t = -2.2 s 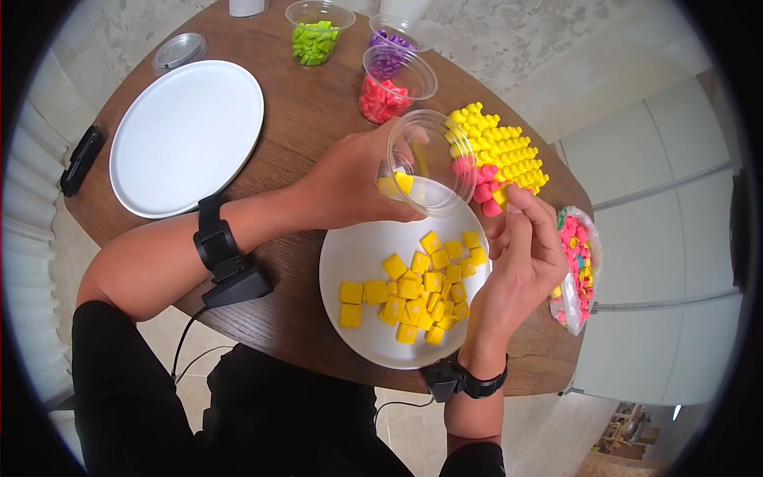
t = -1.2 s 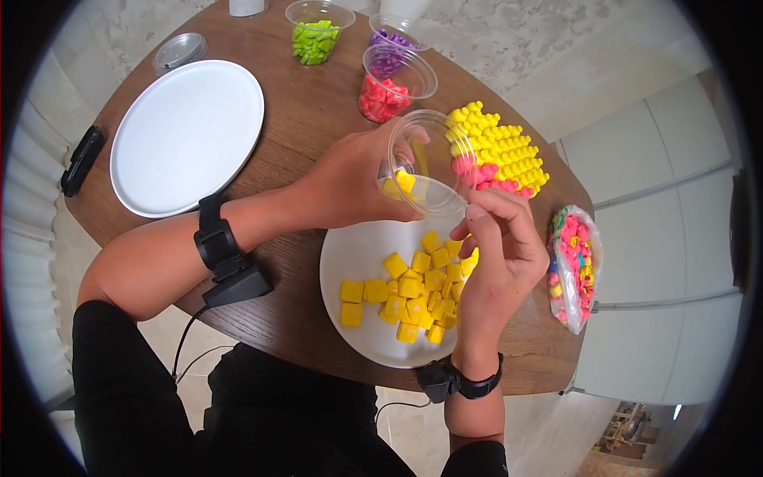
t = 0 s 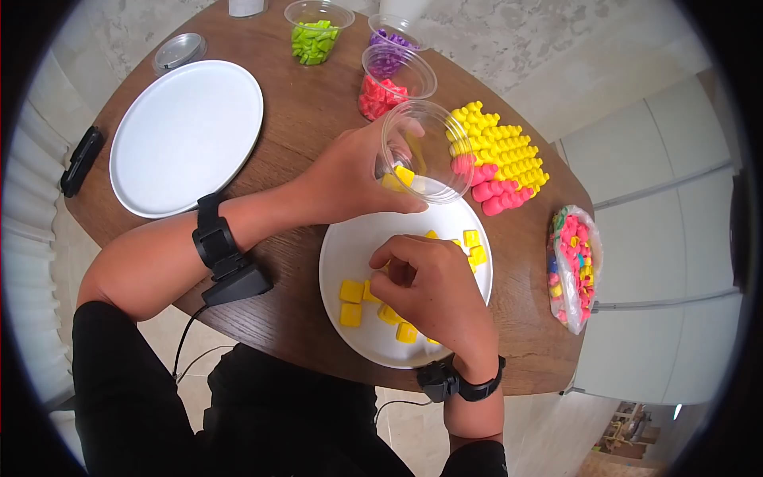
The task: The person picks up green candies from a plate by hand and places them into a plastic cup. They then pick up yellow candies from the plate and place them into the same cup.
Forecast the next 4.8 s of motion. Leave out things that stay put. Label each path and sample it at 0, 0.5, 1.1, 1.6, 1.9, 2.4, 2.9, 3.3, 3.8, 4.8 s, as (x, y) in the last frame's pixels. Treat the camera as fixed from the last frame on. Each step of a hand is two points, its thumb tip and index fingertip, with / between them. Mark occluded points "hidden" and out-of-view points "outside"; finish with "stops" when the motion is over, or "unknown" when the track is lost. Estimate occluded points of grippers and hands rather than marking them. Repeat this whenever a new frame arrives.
yellow square candy: hidden hidden (391, 277) (465, 204) (462, 200) (435, 200) (409, 185) (408, 174) stops
right hand: (378, 280)/(382, 268) (381, 274)/(384, 268) (388, 290)/(389, 275) (464, 224)/(471, 216) (461, 220)/(467, 201) (433, 221)/(438, 198) (430, 221)/(436, 196) (416, 239)/(418, 230) (363, 288)/(363, 272) (377, 306)/(372, 291)

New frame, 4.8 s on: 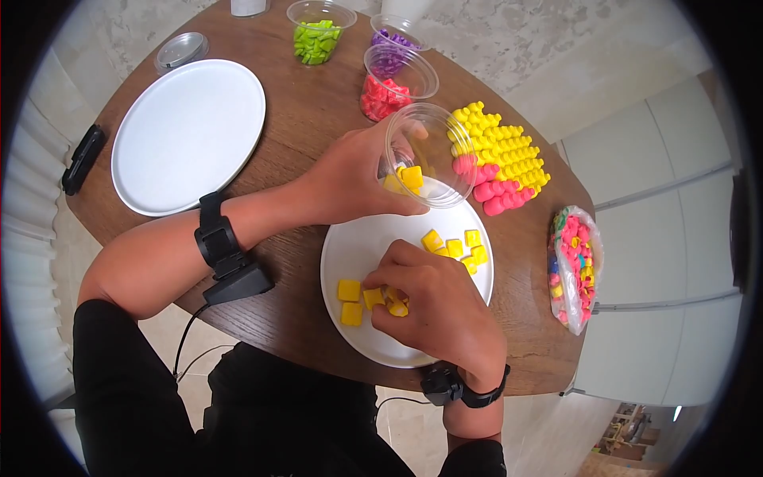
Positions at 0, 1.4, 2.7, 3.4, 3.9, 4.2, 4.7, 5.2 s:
yellow square candy: (373, 297) (450, 206) (447, 209) (424, 185) stops
left hand: (413, 215)/(419, 124) (409, 218)/(423, 138) (409, 219)/(423, 140) (409, 219)/(424, 143) (412, 217)/(423, 145) (414, 218)/(422, 143) stops
right hand: (378, 305)/(373, 290) (446, 220)/(455, 193) (432, 225)/(447, 191) (436, 223)/(445, 192) (417, 234)/(425, 229) (389, 260)/(395, 252) (378, 295)/(378, 273) (406, 266)/(410, 251)

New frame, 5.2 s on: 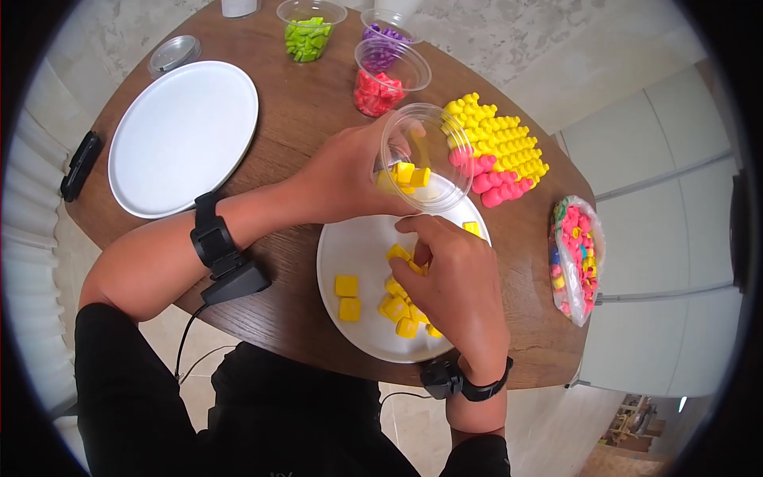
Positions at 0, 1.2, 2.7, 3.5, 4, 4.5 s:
clear plastic cup: (423, 160) (420, 152) (422, 157) (366, 124) (381, 132) (370, 129)
yellow square candy: (397, 255) (441, 215) (405, 175) hidden hidden hidden
left hand: (410, 215)/(417, 129) (402, 206)/(415, 132) (408, 213)/(417, 133) (358, 166)/(387, 104) (380, 181)/(397, 113) (370, 177)/(389, 108)
right hand: (402, 260)/(407, 245) (433, 219)/(451, 216) (348, 293)/(353, 269) (346, 290)/(349, 275) (356, 281)/(361, 274) (369, 272)/(368, 261)

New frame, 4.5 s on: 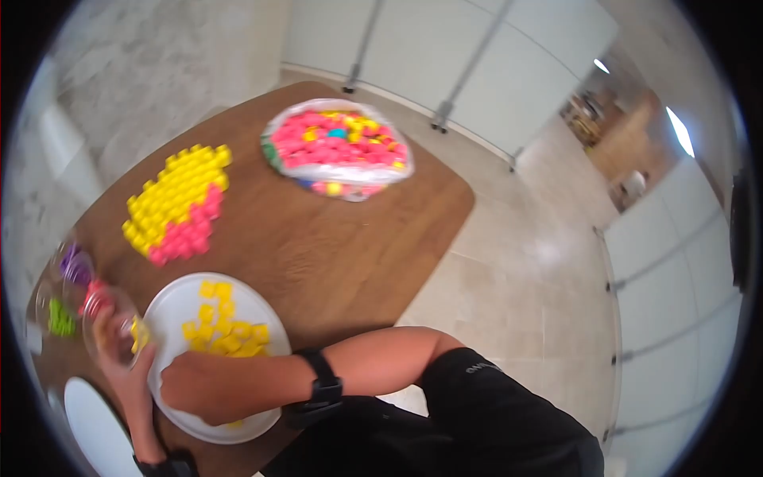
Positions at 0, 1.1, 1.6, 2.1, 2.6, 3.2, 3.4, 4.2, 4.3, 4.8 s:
clear plastic cup: (116, 330) (111, 333) (107, 327) (111, 325) (110, 326) (131, 323) stops
yellow square candy: hidden hidden (129, 373) (115, 356) (116, 347) (126, 355) (126, 359) (126, 351) (127, 347) (123, 345)
left hand: (148, 348)/(107, 305) (135, 345)/(104, 308) (129, 338)/(107, 310) (131, 336)/(121, 313) (133, 337)/(115, 309) (164, 349)/(115, 303) (164, 348)/(119, 309) (168, 355)/(119, 310) stops
right hand: (202, 399)/(192, 396) (170, 400)/(165, 394) (138, 384)/(125, 362) (136, 384)/(130, 370) (136, 376)/(135, 369) (144, 366)/(127, 356) (146, 368)/(131, 360) (150, 362)/(131, 350) (153, 361)/(132, 348) (154, 362)/(126, 346)

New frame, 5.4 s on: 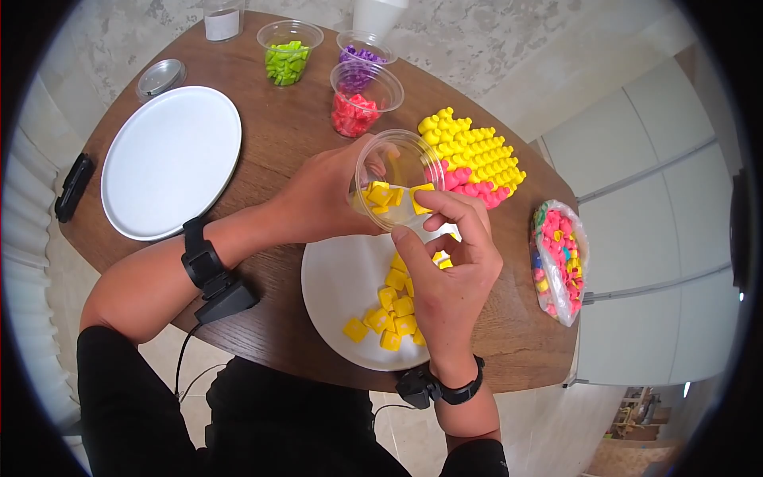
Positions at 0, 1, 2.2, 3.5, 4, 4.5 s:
yellow square candy: (422, 199) hidden (416, 202) (410, 205) (404, 208) (403, 209)
left hand: (380, 233)/(391, 152) (382, 227)/(393, 152) (379, 229)/(392, 150) (380, 230)/(392, 154) (382, 234)/(388, 165) (382, 234)/(388, 167)

